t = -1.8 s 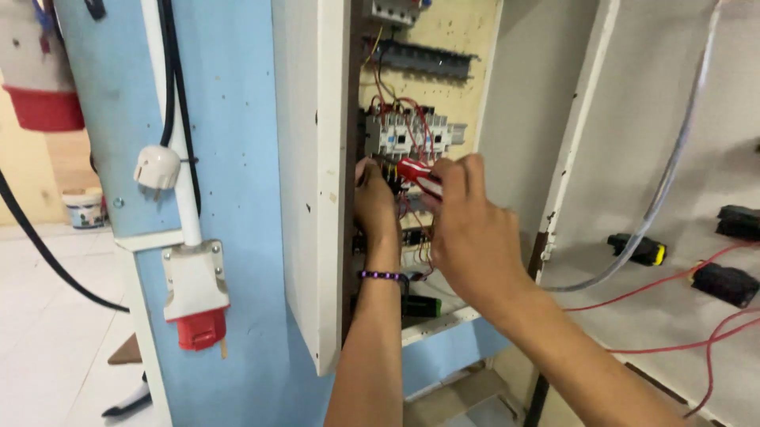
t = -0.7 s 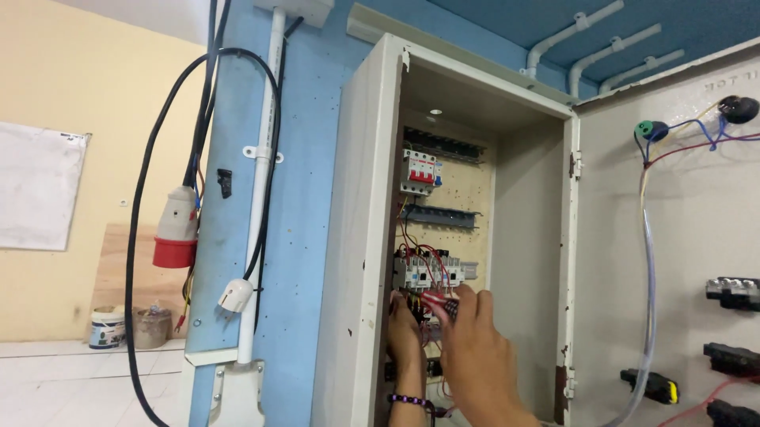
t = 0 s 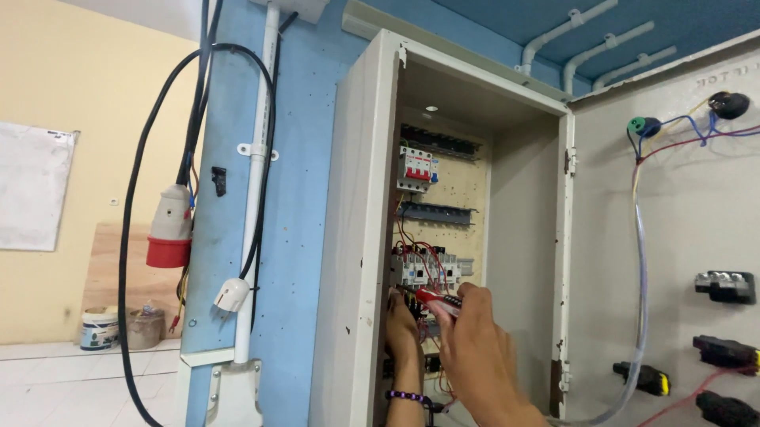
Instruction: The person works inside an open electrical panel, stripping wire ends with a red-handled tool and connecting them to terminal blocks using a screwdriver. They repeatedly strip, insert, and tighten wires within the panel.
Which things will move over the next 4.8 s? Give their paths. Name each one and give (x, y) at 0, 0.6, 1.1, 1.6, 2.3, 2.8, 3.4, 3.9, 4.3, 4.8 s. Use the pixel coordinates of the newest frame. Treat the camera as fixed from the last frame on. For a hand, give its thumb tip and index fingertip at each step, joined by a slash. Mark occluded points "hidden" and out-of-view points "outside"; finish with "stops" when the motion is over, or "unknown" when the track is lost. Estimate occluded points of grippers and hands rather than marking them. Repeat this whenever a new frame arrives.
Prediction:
red-handled screwdriver: (429, 298) (433, 301) (431, 304) (431, 301) (435, 305) (427, 299) (429, 301) (427, 299) (429, 298) (474, 322)
bunch of red wires: (430, 339) (431, 338) (428, 339) (431, 340) (430, 338) (451, 381) (452, 371) (447, 369) (454, 370) (460, 376)
left hand: (391, 288)/(405, 299) (392, 293)/(410, 300) (391, 292)/(410, 304) (395, 294)/(412, 302) (393, 294)/(401, 290) (401, 297)/(410, 299) (408, 298)/(408, 304) (406, 302)/(403, 302) (398, 292)/(408, 312) (400, 313)/(398, 312)
right hand: (431, 310)/(458, 294) (433, 315)/(453, 303) (435, 324)/(446, 293) (470, 355)/(440, 298) (435, 321)/(466, 318) (425, 307)/(462, 328) (428, 284)/(444, 316) (428, 285)/(434, 313) (426, 303)/(447, 292) (477, 339)/(495, 319)

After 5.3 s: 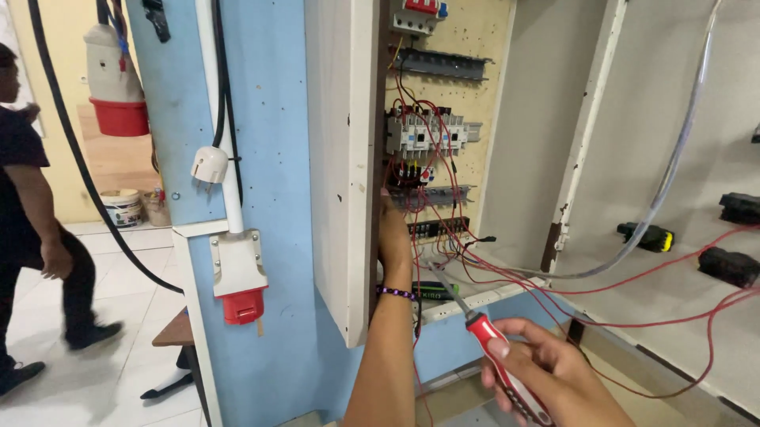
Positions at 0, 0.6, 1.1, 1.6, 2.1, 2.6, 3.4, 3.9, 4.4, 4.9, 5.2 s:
red-handled screwdriver: (484, 331) (483, 272) (475, 269) (478, 283) (485, 287) (491, 287) (491, 289) (493, 289) (500, 291) (489, 284) (499, 253)
bunch of red wires: (449, 235) (433, 224) (434, 222) (434, 221) (435, 221) (437, 216) stops
left hand: (379, 190)/(380, 200) (396, 209)/(394, 209) (389, 204)/(400, 208) (388, 201)/(395, 208) (393, 207)/(394, 200) (394, 204)/(407, 206) (404, 195)/(409, 204) (402, 202)/(399, 197) (405, 202)/(402, 199) (405, 207)/(407, 203) (407, 207)/(403, 208)
right hand: (489, 341)/(477, 340) (477, 287)/(483, 279) (470, 282)/(469, 281) (468, 297)/(467, 300) (473, 299)/(475, 304) (477, 301)/(475, 302) (480, 299)/(476, 302) (481, 300)/(477, 301) (488, 303)/(483, 303) (483, 292)/(491, 274) (503, 266)/(504, 256)

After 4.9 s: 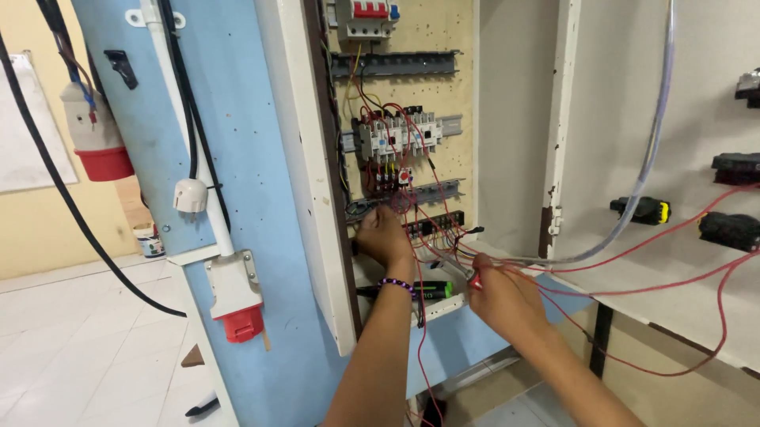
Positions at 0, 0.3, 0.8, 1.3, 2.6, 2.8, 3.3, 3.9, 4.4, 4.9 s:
red-handled screwdriver: (475, 280) (485, 248) (484, 227) (440, 221) (458, 218) (461, 214) stops
left hand: (387, 213)/(389, 209) (391, 212)/(389, 213) (398, 215)/(398, 209) (397, 208)/(397, 207) (392, 211)/(393, 210) (392, 208)/(394, 209) (388, 216)/(395, 213) (390, 209)/(387, 204) (383, 202)/(378, 198) (382, 203)/(379, 201)
right hand: (468, 289)/(477, 269) (490, 260)/(491, 250) (480, 227)/(483, 227) (414, 224)/(419, 217) (435, 226)/(435, 224) (440, 224)/(441, 224) (448, 226)/(444, 225) (453, 222)/(448, 226) (449, 226)/(447, 227) (448, 226)/(446, 229)

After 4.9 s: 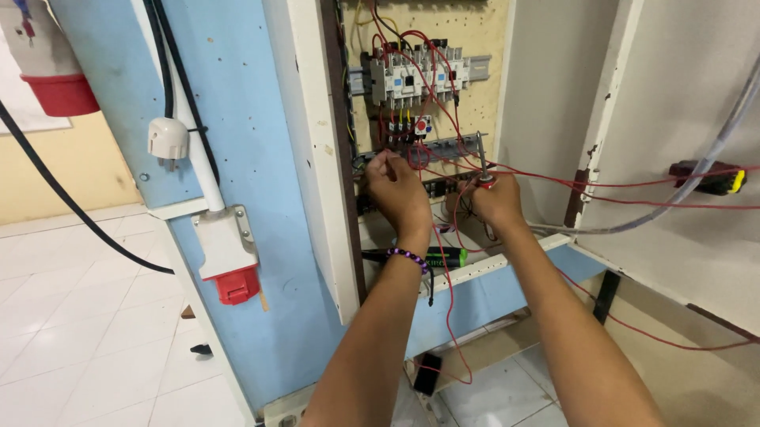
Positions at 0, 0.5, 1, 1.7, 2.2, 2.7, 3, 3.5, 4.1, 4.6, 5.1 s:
red-handled screwdriver: (486, 179) (492, 175) (475, 168) stops
bunch of red wires: (433, 168) (435, 168) (424, 171) (430, 163) (429, 162) (428, 159) (428, 159) (429, 160) (433, 165) (426, 155) (423, 159)
left hand: (394, 158)/(390, 156) (387, 169)/(384, 162) (379, 178)/(379, 177) (437, 284)/(408, 297) (435, 284)/(406, 296) (437, 281)/(403, 285) (437, 280)/(405, 286) (436, 281)/(407, 290) (401, 174)/(397, 164) (370, 143)/(366, 121) (375, 144)/(368, 131)
right hand: (465, 187)/(463, 191) (479, 180)/(475, 187) (455, 176)/(457, 170) (465, 171)/(453, 174) (451, 168)/(453, 179) (456, 169)/(456, 178) (452, 165)/(461, 180) (451, 165)/(460, 174) (450, 167)/(453, 169) (445, 169)/(455, 174) (436, 171)/(446, 174)

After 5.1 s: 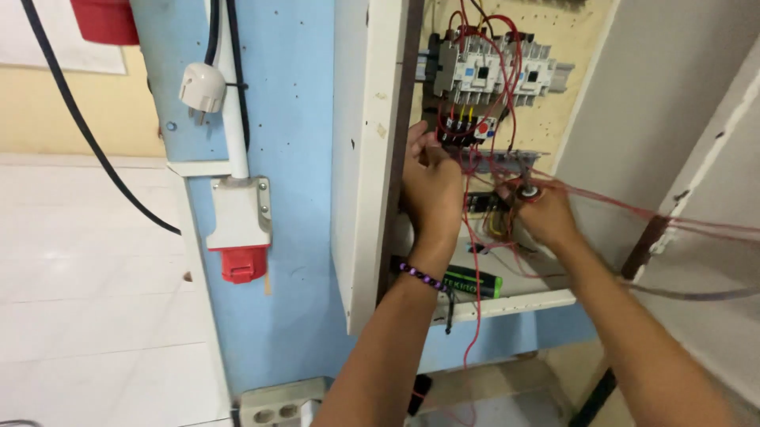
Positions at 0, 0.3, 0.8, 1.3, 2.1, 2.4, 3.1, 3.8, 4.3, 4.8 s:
red-handled screwdriver: (530, 191) (529, 190) (542, 187) (544, 186) (545, 186) (553, 195) (553, 200) stops
bunch of red wires: (481, 172) (481, 172) (488, 174) (490, 190) (509, 189) (512, 199) (510, 198) (519, 207) (520, 222) (536, 198)
left hand: (435, 146)/(429, 129) (446, 149)/(439, 133) (455, 164)/(444, 152) (467, 173)/(463, 172) (510, 185)/(512, 184) (503, 182)/(498, 185) (500, 185)/(504, 186) (544, 233)/(545, 241) (546, 271)/(541, 293) (551, 245)/(540, 255)
right hand: (489, 188)/(499, 194) (495, 190)/(503, 201) (504, 193)/(514, 206) (505, 193)/(513, 194) (515, 198)/(522, 203) (523, 208)/(530, 204) (533, 206)/(530, 206) (534, 208)/(525, 214) (539, 217)/(524, 221) (536, 219)/(536, 219)

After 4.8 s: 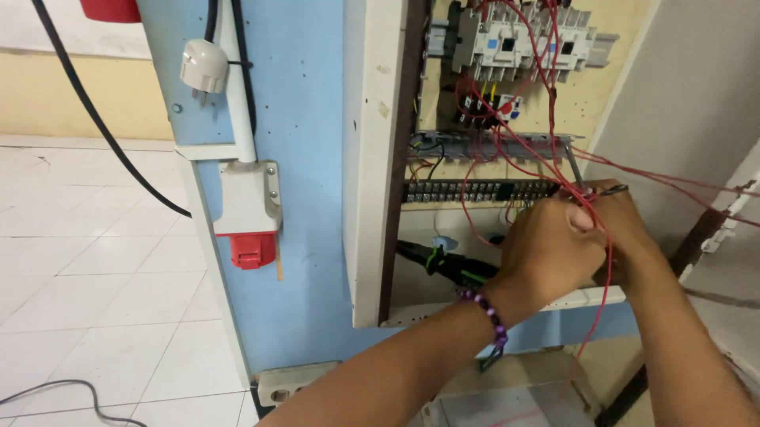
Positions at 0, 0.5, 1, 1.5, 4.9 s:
red-handled screwdriver: (584, 196) (612, 186) (601, 186) (598, 207) (604, 223)
bunch of red wires: (568, 190) (564, 180) (543, 180) (536, 199) (532, 181)
left hand: (581, 245)/(567, 256) (563, 191)/(563, 210) (548, 196)/(544, 206) (530, 199)/(535, 202) (547, 180)/(545, 201)
right hand: (567, 212)/(566, 212) (574, 187)/(576, 179) (563, 187)/(549, 175) (563, 190)/(560, 183) outside/(603, 413)

